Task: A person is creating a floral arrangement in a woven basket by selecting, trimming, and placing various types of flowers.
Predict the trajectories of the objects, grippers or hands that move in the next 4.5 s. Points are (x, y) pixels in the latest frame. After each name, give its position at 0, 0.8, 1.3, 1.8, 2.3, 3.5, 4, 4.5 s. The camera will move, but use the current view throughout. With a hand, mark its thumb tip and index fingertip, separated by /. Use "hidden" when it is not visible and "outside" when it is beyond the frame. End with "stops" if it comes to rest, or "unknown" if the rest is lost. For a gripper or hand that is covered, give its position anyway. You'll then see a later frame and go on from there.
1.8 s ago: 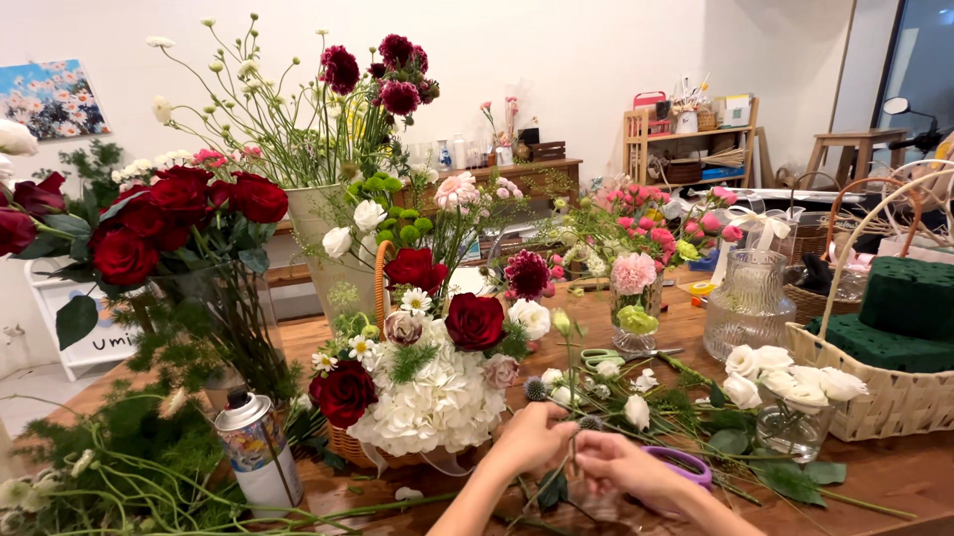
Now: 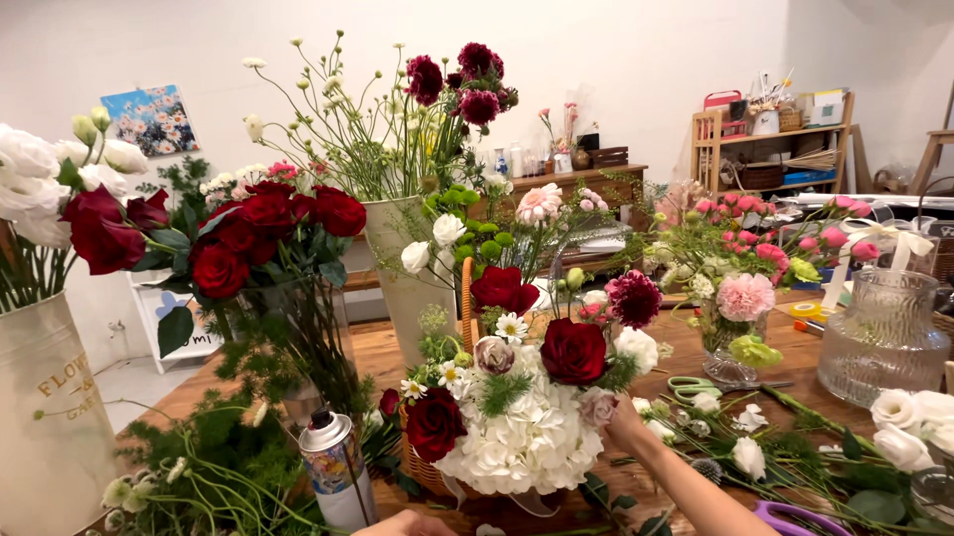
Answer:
thin stem with pale yellow-green bud: hidden hidden hidden (723, 527) outside outside outside outside
right hand: (603, 390)/(596, 400) (593, 391)/(588, 403) (605, 363)/(591, 363) (713, 515)/(707, 516) outside (679, 532)/(671, 533) (676, 530)/(670, 533) (677, 523)/(667, 535)

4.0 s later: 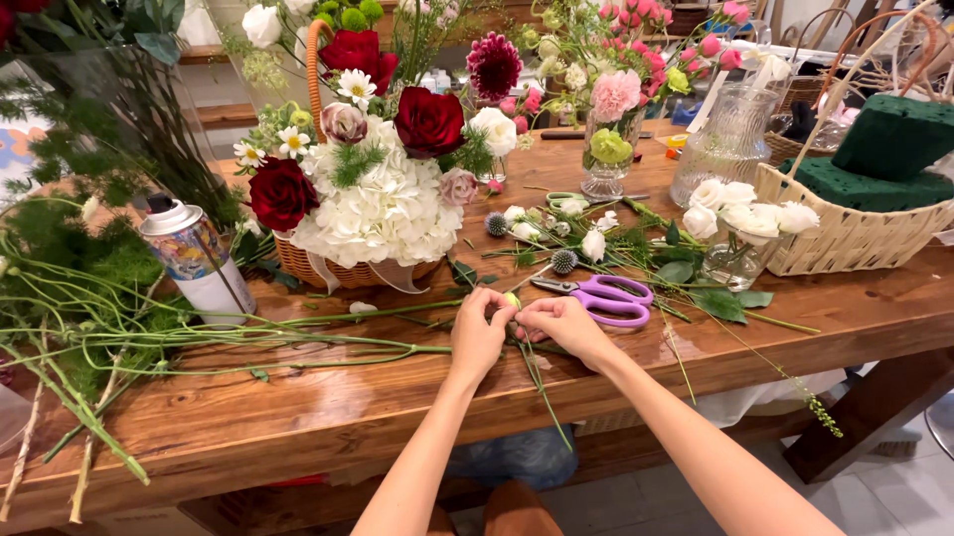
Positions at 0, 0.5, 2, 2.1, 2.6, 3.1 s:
thin stem with pale yellow-green bud: (531, 359) (537, 351) (569, 318) (564, 311) (566, 277) (560, 295)
left hand: (515, 308)/(507, 311) (465, 310)/(463, 290) (546, 266)/(539, 265) (545, 259)/(542, 258) (539, 210)/(536, 208) (528, 239)/(523, 241)
right hand: (518, 316)/(514, 320) (519, 311)/(512, 321) (548, 277)/(534, 274) (548, 273)/(534, 269) (534, 229)/(529, 227) (532, 244)/(522, 244)

